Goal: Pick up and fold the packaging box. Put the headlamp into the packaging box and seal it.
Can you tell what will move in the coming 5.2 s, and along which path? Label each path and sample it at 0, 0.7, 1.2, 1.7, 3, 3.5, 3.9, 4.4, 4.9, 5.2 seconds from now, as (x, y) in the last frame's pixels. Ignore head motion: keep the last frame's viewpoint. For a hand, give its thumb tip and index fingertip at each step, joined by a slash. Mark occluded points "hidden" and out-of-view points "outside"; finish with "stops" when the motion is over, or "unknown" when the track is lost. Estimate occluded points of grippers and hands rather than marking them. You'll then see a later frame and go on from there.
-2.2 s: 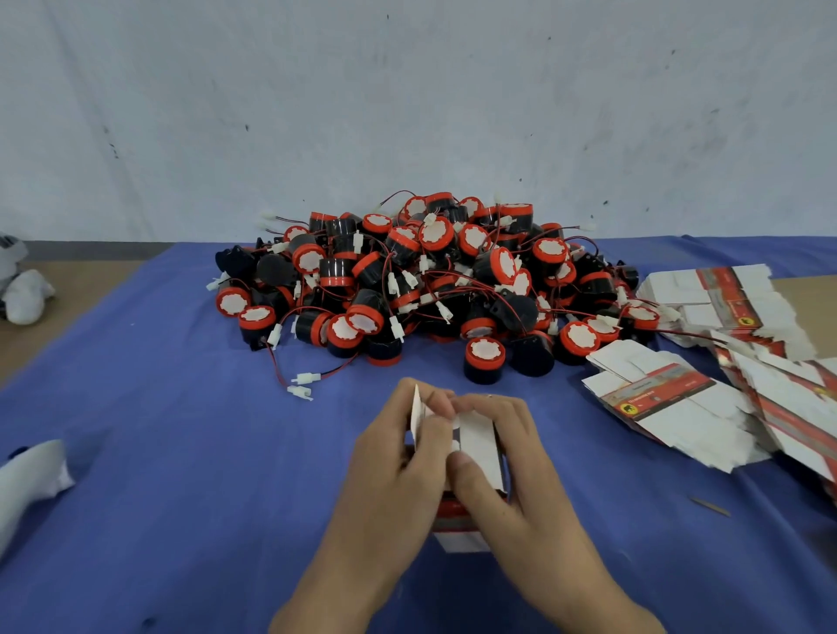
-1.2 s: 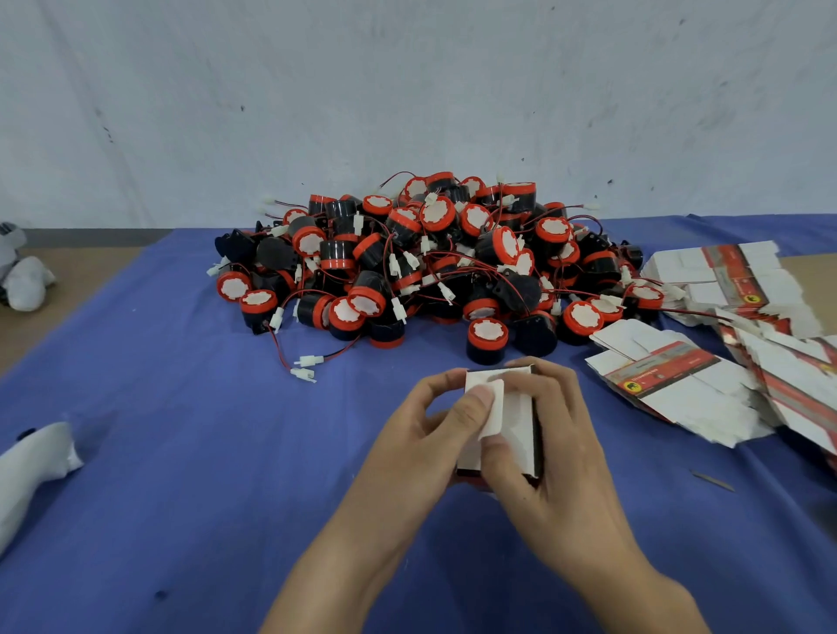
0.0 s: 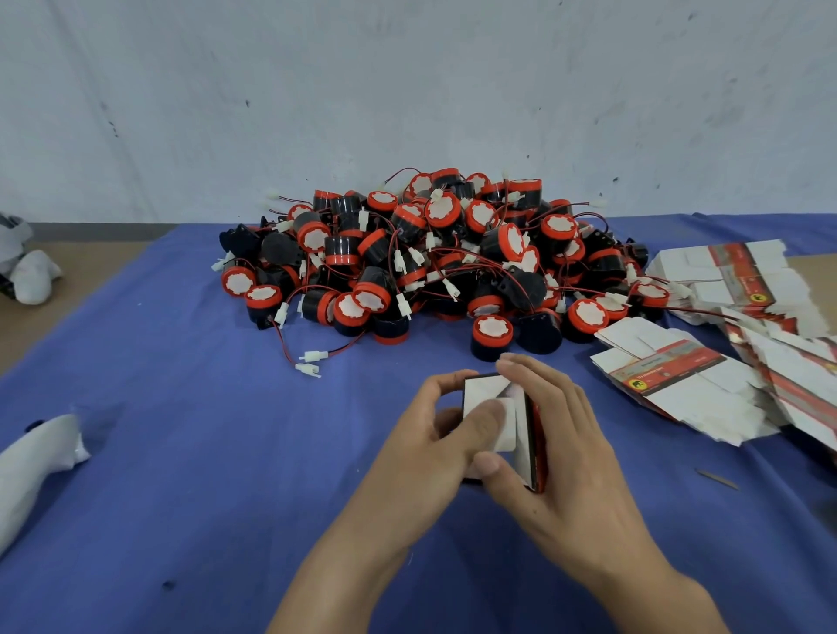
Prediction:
red and black headlamp with wire: (492, 336) (492, 336) (492, 336) (492, 336) (492, 336) (492, 336) (492, 336) (491, 326) (645, 288) (617, 311)

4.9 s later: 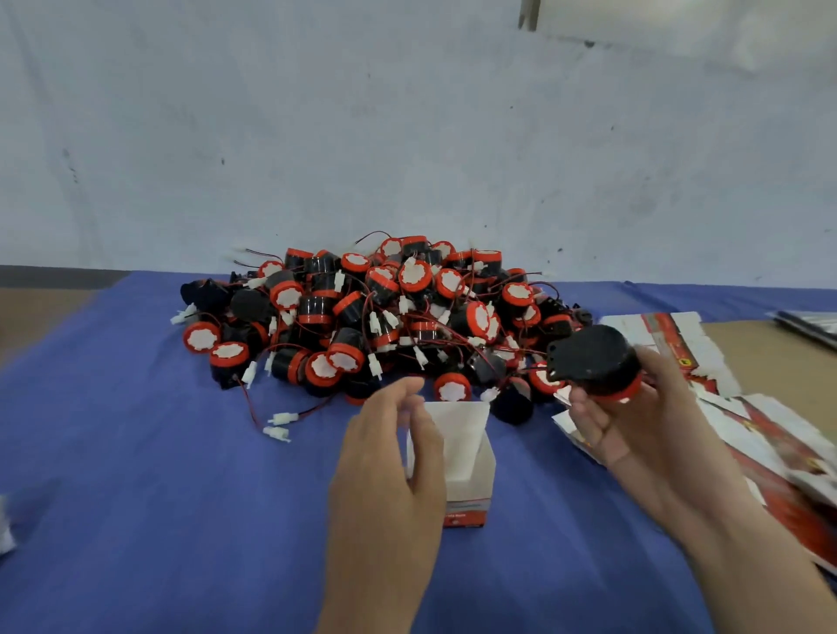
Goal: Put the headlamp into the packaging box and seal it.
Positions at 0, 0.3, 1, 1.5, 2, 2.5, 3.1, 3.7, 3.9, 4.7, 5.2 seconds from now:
red and white packaging box: (460, 478) (460, 478) (460, 478) (460, 478) (460, 478) (460, 478) (460, 478) (445, 490) (445, 489) (433, 489) (433, 492)
red and black headlamp with wire: (600, 362) (580, 385) (523, 388) (522, 395) (497, 407) (468, 409) (459, 426) (438, 445) (440, 450) (435, 490) (433, 490)
left hand: (427, 403)/(432, 374) (502, 434)/(497, 386) (487, 442)/(493, 410) (514, 455)/(530, 453) (460, 430)/(453, 409) (459, 428)/(427, 399) (434, 425)/(412, 421) (399, 415)/(371, 410) (410, 422)/(387, 418) (413, 463)/(408, 434) (412, 471)/(405, 446)
right hand: (625, 340)/(576, 338) (611, 366)/(538, 367) (552, 398)/(526, 355) (503, 429)/(534, 358) (473, 446)/(489, 364) (465, 459)/(459, 397) (500, 422)/(482, 377) (457, 508)/(488, 404) (451, 510)/(467, 410) (418, 525)/(435, 444) (437, 483)/(440, 456)

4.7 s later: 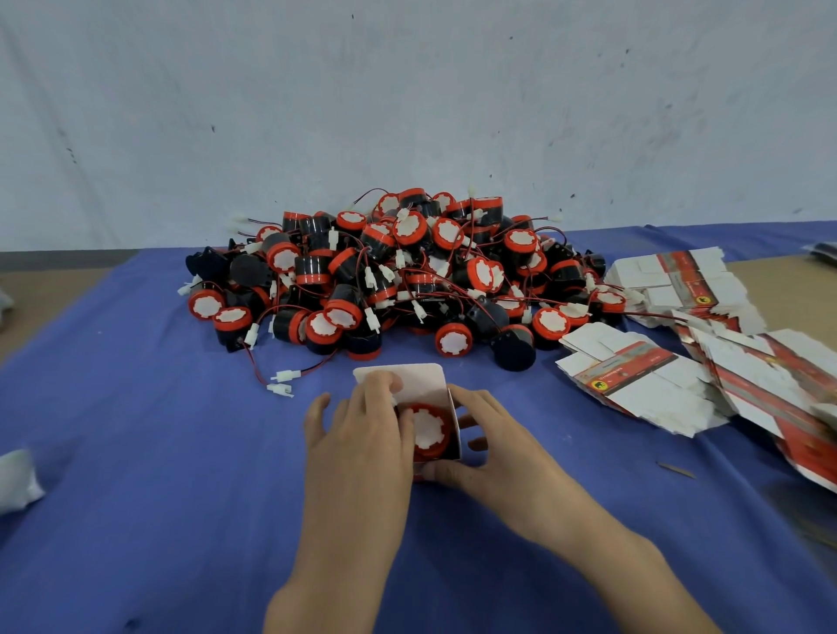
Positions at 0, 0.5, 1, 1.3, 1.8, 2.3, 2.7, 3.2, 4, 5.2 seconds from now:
red and white packaging box: (426, 431) (429, 435) (425, 437) (424, 438) (421, 437) (423, 438) (424, 437) (417, 438) (425, 445) (420, 456)
left hand: (404, 406)/(398, 379) (405, 416)/(398, 392) (403, 383)/(401, 366) (407, 389)/(415, 386) (385, 410)/(382, 403) (382, 408)/(383, 423) (394, 392)/(398, 402) (355, 384)/(388, 378) (394, 422)/(407, 407) (369, 412)/(408, 414)
right hand: (409, 464)/(423, 386) (431, 426)/(432, 400) (432, 424)/(433, 396) (432, 424)/(433, 396) (431, 425)/(434, 395) (430, 423)/(435, 395) (432, 425)/(434, 397) (454, 398)/(429, 378) (440, 421)/(432, 404) (471, 413)/(428, 411)

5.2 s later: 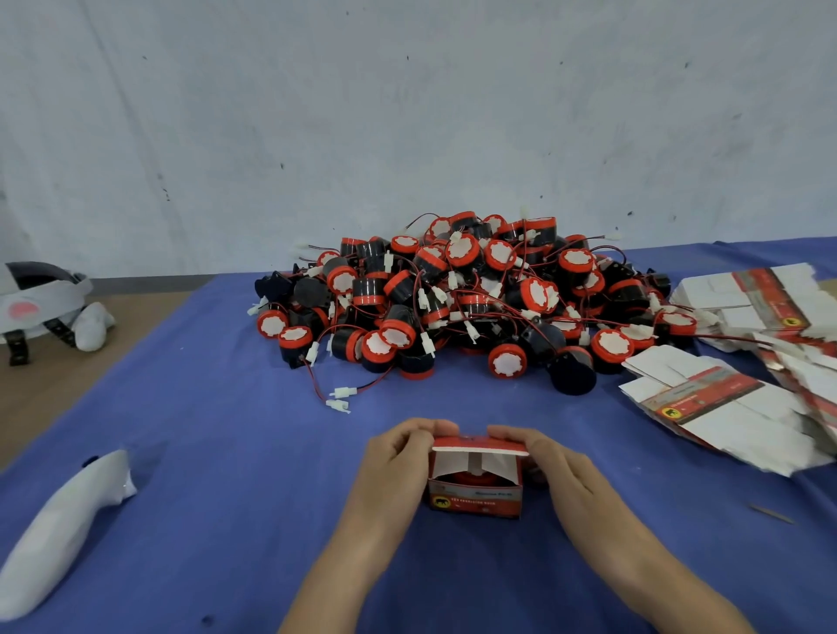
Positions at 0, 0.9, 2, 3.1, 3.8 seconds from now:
left hand: (425, 430)/(465, 434) (488, 497)/(479, 453) (471, 469)/(474, 464) (457, 474)/(487, 484) (479, 435)/(491, 442)
right hand: (530, 436)/(485, 432) (500, 494)/(477, 453) (509, 471)/(474, 451) (503, 467)/(465, 445) (511, 432)/(488, 428)

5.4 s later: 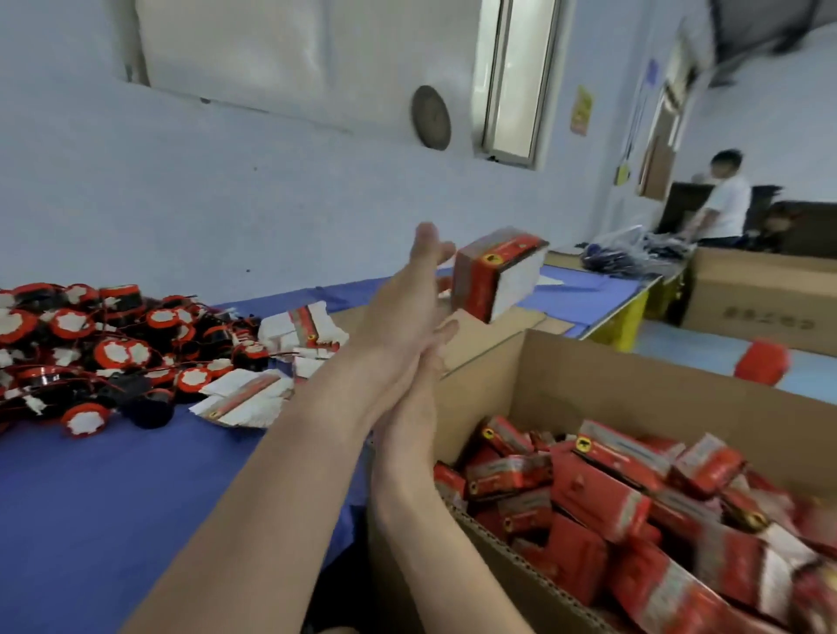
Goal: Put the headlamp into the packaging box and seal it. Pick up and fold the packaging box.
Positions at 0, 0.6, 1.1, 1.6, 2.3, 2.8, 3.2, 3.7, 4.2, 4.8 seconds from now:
red and white packaging box: (245, 397) (245, 397) (245, 397) (253, 396) (260, 398) (251, 399) (255, 386) (115, 398) (111, 437) (108, 446)
left hand: (419, 230)/(453, 251) (183, 371)/(205, 357) (91, 505)/(89, 492) (86, 506)/(94, 490) (83, 506)/(91, 491) (82, 501)/(92, 484) (78, 495)/(86, 477) (42, 430)/(17, 417) (91, 439)/(105, 414) (121, 462)/(129, 428)

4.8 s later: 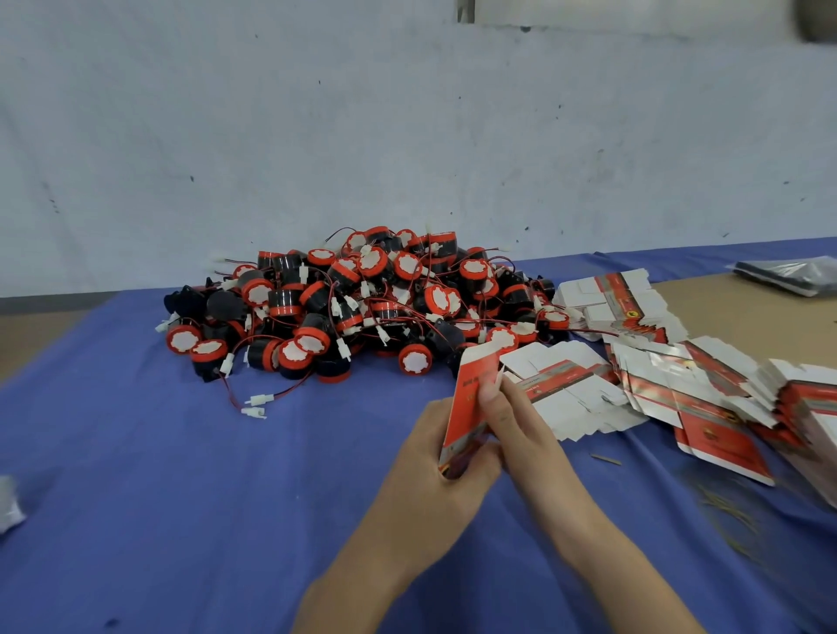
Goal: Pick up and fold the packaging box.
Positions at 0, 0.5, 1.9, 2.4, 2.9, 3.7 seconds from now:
red and white packaging box: (471, 412) (463, 415) (464, 414) (512, 400) (488, 381) (531, 392)
left hand: (498, 442)/(501, 401) (492, 426)/(447, 369) (439, 395)/(419, 365) (405, 381)/(429, 370) (439, 377)/(426, 351) (458, 424)/(453, 369)
right hand: (484, 381)/(458, 388) (489, 390)/(447, 386) (467, 389)/(460, 375) (545, 366)/(496, 377) (513, 360)/(493, 353) (532, 379)/(481, 376)

